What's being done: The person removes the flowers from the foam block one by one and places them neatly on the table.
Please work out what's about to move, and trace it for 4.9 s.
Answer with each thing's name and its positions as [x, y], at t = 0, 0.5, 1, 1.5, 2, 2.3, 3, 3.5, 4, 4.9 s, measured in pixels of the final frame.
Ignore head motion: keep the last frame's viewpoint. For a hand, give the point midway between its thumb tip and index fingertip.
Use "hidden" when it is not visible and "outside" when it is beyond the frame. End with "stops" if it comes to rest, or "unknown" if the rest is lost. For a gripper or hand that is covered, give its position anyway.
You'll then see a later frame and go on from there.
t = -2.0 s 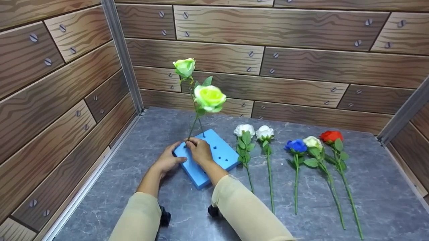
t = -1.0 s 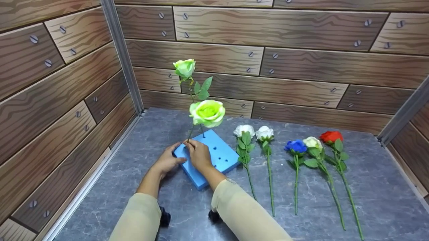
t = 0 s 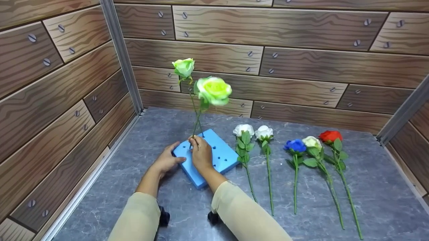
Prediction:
large light green rose: [202, 110] [205, 103] [213, 100] [225, 100] [231, 102] [235, 105] [245, 110] [250, 113] [253, 117] [274, 123]
right hand: [197, 142] [201, 140] [203, 139] [210, 140] [222, 142] [227, 144] [239, 150] [245, 156] [252, 159] [274, 167]

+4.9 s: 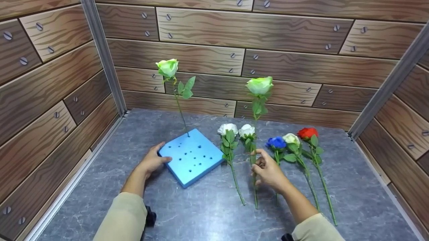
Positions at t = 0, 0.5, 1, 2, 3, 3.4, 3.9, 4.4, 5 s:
large light green rose: [255, 121] [266, 126] [279, 131] [303, 145] [333, 159] [341, 166] [337, 173] stops
right hand: [256, 162] [267, 166] [279, 170] [305, 181] [336, 191] [346, 195] [350, 200] [351, 199] [350, 194]

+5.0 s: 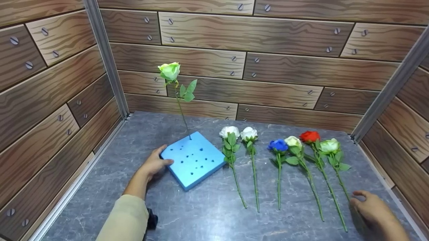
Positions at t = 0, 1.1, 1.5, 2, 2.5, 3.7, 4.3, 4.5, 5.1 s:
light green rose with side leaf sprig: [179, 100] [179, 100] [179, 100] [179, 100] [179, 100] [181, 108] [184, 109] [187, 109] [190, 110]
right hand: [353, 198] [270, 149] [241, 142] [214, 139] [202, 137] [194, 136] stops

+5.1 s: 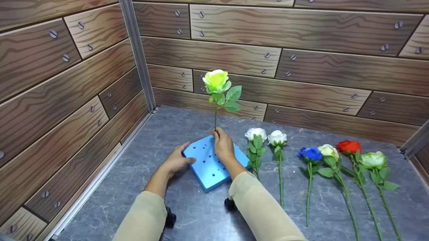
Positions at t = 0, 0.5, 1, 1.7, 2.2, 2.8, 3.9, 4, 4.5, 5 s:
light green rose with side leaf sprig: [216, 108] [232, 102] [242, 96] [250, 100] [258, 106] [265, 110] [275, 123] [279, 125] [293, 131] [294, 145]
right hand: [219, 135] [224, 132] [230, 134] [240, 140] [251, 147] [260, 156] [277, 171] [280, 172] [295, 174] [304, 188]

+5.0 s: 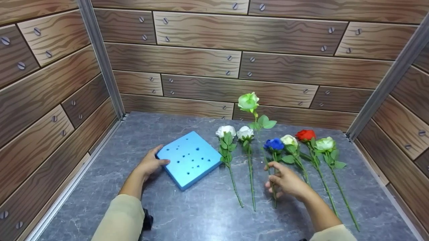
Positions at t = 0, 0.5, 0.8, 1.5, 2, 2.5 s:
light green rose with side leaf sprig: [258, 136] [266, 141] [274, 143] [300, 147] [319, 153] [337, 161]
right hand: [270, 174] [279, 181] [288, 183] [314, 185] [330, 191] [344, 197]

